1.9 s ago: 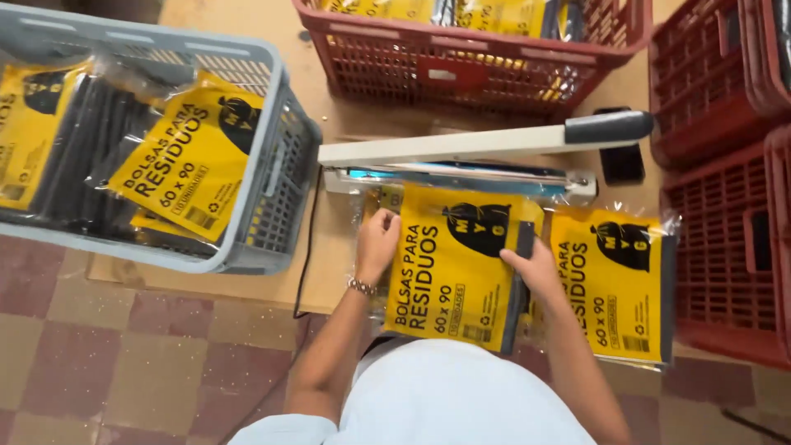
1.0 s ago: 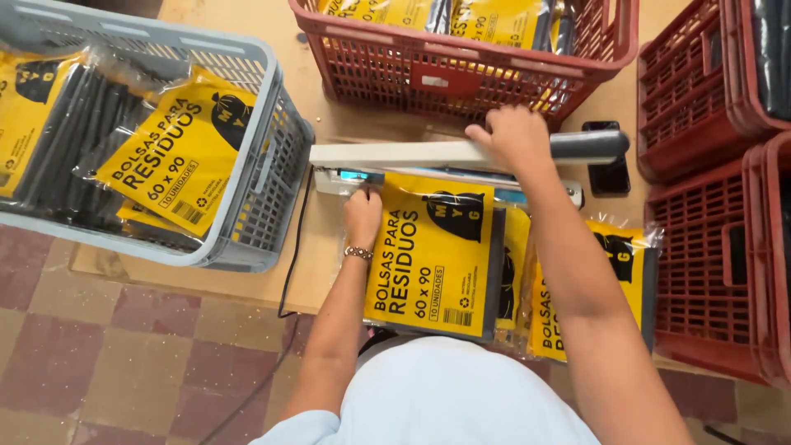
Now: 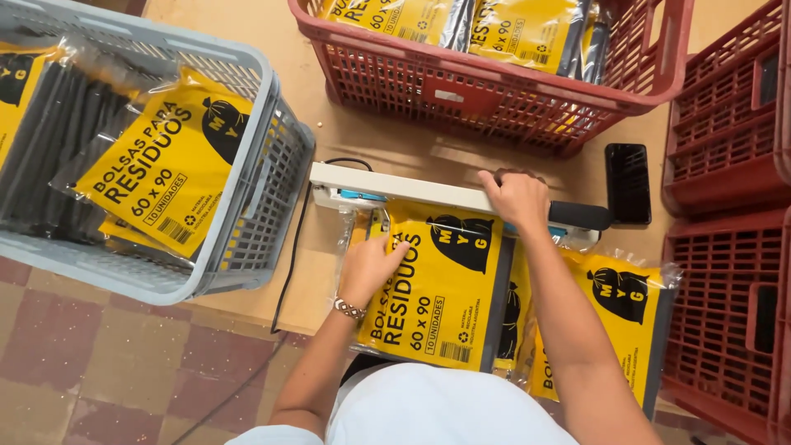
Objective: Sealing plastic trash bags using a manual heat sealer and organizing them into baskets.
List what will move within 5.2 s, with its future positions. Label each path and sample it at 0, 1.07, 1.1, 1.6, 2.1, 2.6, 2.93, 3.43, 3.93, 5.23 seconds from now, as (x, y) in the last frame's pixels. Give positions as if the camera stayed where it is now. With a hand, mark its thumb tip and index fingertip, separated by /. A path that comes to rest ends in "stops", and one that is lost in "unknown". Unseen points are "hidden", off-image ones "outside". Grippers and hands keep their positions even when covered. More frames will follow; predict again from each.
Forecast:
white heat sealer lever with dark grip: (460, 198) (492, 198) stops
yellow 60x90 trash bag pack: (435, 284) (443, 286) (444, 286) (591, 342) (579, 333) (581, 350) (671, 406) outside (522, 45) (522, 45)
stack of yellow trash bag packs: (603, 331) (603, 331) (603, 331) (603, 331) (590, 348) (595, 364) (704, 433) outside (524, 15) hidden
yellow 60x90 trash bag pack: (167, 161) (167, 161) (167, 161) (167, 161) (167, 161) (167, 161) (167, 161) (167, 161) (167, 161) (320, 271)
left hand: (406, 245)/(393, 260) (410, 267)/(412, 270) (415, 270)/(414, 278) (557, 309)/(554, 302) (621, 277)/(611, 253) (616, 299)/(617, 293) (729, 341)/(732, 336) unknown
right hand: (477, 175)/(497, 197) (496, 272)/(524, 251) (497, 280)/(534, 258) (615, 343)/(648, 327) (608, 399)/(653, 416) (604, 417)/(589, 403) outside (723, 85)/(674, 78) (532, 269)/(513, 242) (400, 270)/(433, 201)

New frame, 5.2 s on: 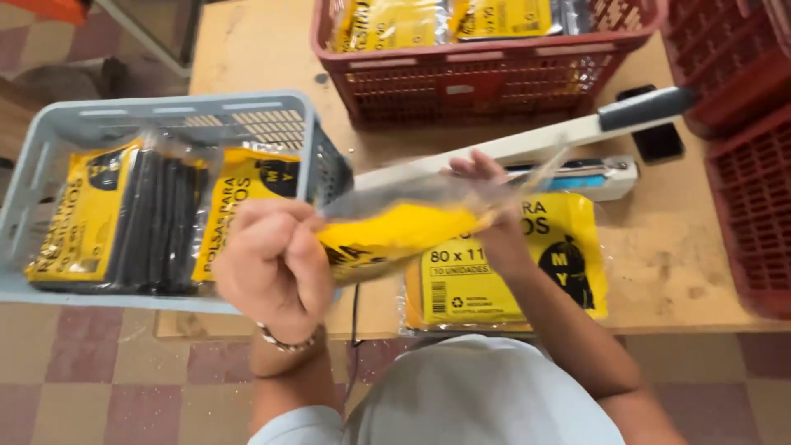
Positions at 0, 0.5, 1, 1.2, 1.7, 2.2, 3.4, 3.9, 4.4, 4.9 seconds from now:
white heat sealer lever with dark grip: (522, 146) (522, 146) (522, 146) (517, 144) (487, 172) (495, 172) (518, 146) stops
yellow 60x90 trash bag pack: (395, 229) (499, 267) (491, 258) (487, 257) (487, 263) (497, 255) (496, 260) (496, 258) (657, 270) (656, 275)
yellow 60x90 trash bag pack: (247, 204) (247, 204) (247, 204) (247, 204) (247, 204) (247, 204) (254, 221) (247, 219) (217, 182) (464, 199)
left hand: (293, 226)/(314, 240) (426, 230)/(425, 237) (417, 210)/(417, 214) (411, 209)/(418, 212) (412, 211)/(416, 224) (336, 187)/(325, 185) (224, 185)/(210, 188) (217, 188)/(210, 187) (168, 152)/(164, 155) (388, 243)/(376, 237)
right hand: (461, 216)/(472, 155) (534, 225)/(545, 217) (544, 159)/(553, 161) (509, 107)/(534, 101) (494, 157)/(518, 164) (501, 156)/(527, 165) (530, 198)/(549, 190) (525, 238)/(542, 222) (702, 252)/(745, 235) (524, 241)/(525, 173)

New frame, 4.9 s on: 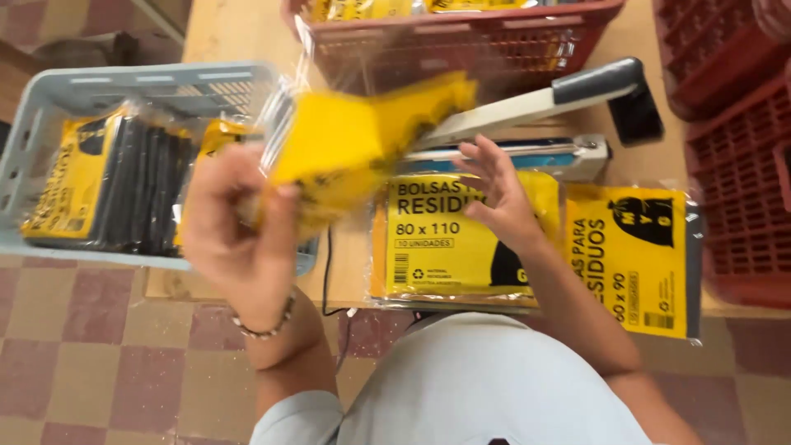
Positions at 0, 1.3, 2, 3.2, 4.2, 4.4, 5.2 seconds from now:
white heat sealer lever with dark grip: (488, 117) (488, 117) (458, 148) (457, 141) (476, 112) stops
yellow 60x90 trash bag pack: (352, 142) (461, 228) (459, 235) (458, 231) (528, 235) (607, 244) (624, 252)
yellow 60x90 trash bag pack: (220, 148) (220, 148) (220, 148) (231, 181) hidden hidden (461, 236)
left hand: (280, 180)/(267, 173) (389, 175)/(391, 177) (390, 180)/(377, 176) (196, 156)/(187, 165) unknown
right hand: (466, 206)/(477, 141) (467, 108)/(483, 117) (459, 135)/(484, 139) (460, 128)/(485, 133) (583, 215)/(603, 204) (649, 216)/(681, 207) (509, 183)/(514, 185)

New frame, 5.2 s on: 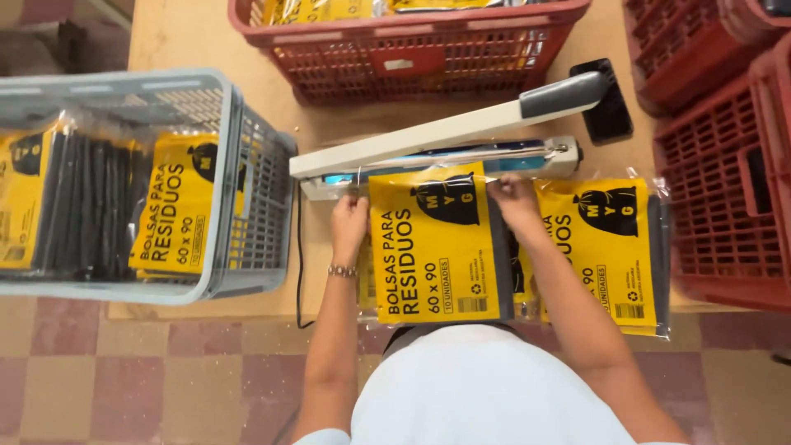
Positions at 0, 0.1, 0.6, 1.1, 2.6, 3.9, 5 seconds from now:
white heat sealer lever with dark grip: (450, 129) (450, 129) (434, 124) (417, 150) (431, 134) (447, 127) (447, 127)
yellow 60x90 trash bag pack: (439, 245) (439, 243) (437, 239) (429, 244) (423, 239) (601, 260) (603, 250)
yellow 60x90 trash bag pack: (179, 204) (179, 204) (179, 204) (179, 204) (205, 205) (171, 151) (439, 238)
left hand: (365, 205)/(366, 205) (362, 199)/(367, 199) (356, 189)/(360, 187) (353, 187)/(354, 191) (175, 172)/(167, 178) (75, 202)/(106, 270) (367, 180)/(372, 185)
right hand: (485, 189)/(490, 190) (492, 173)/(494, 179) (424, 119)/(449, 113) (417, 136)/(447, 140) (417, 122)/(441, 118) (572, 224)/(618, 192) (489, 158)/(502, 165)

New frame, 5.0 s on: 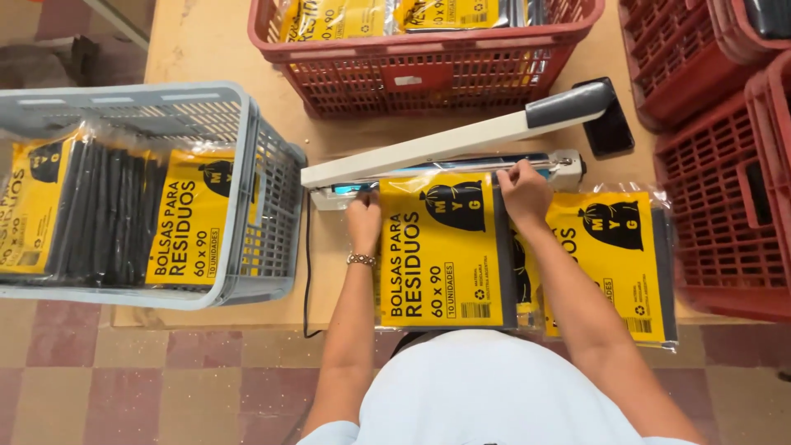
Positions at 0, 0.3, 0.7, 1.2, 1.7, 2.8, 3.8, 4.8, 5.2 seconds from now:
white heat sealer lever with dark grip: (460, 138) (456, 139) (437, 163) (438, 167) (441, 166) (448, 145) stops
yellow 60x90 trash bag pack: (445, 251) (443, 249) (442, 255) (441, 257) (439, 253) (489, 270) (596, 232) (609, 257) (609, 257)
yellow 60x90 trash bag pack: (195, 219) (195, 219) (195, 219) (195, 219) (195, 219) (195, 219) (211, 216) (220, 212) (21, 130)
left hand: (376, 192)/(380, 197) (376, 193)/(381, 199) (372, 195)/(377, 205) (398, 211)/(393, 227) (424, 215)/(398, 218) (443, 222)/(444, 221) (186, 194)/(170, 199) (163, 159)/(154, 162) (48, 129)/(44, 125)
right hand: (496, 173)/(508, 180) (441, 120)/(459, 116) (435, 149)/(463, 152) (440, 142)/(471, 159) (449, 141)/(475, 159) (526, 256)/(534, 255) (588, 229)/(617, 225) (463, 238)/(468, 227) (393, 241)/(392, 221)

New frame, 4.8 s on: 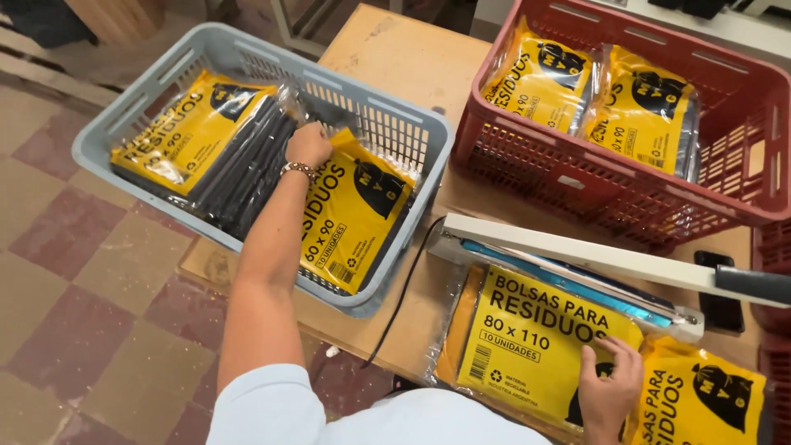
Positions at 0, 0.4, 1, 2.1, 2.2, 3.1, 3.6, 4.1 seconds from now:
white heat sealer lever with dark grip: (618, 257) (618, 257) (618, 257) (629, 264) (607, 259) (582, 269) (583, 270) (637, 256)
yellow 60x90 trash bag pack: (350, 213) (414, 108) (566, 358) (534, 348) (535, 347) (551, 351) (554, 352) (571, 355)
left hand: (322, 143)/(318, 143) (385, 106)/(392, 103) (529, 287)/(521, 280) (487, 255)/(483, 256) (488, 254)/(483, 257) (513, 295)/(499, 300) (540, 311)/(511, 307) (531, 309)/(524, 321)
right hand: (589, 347)/(597, 339) (534, 322)/(540, 303) (588, 367)/(602, 354) (624, 244)/(636, 251) (606, 229)/(624, 229) (581, 254)/(593, 273) (580, 254)/(593, 272) (627, 305)/(640, 292)

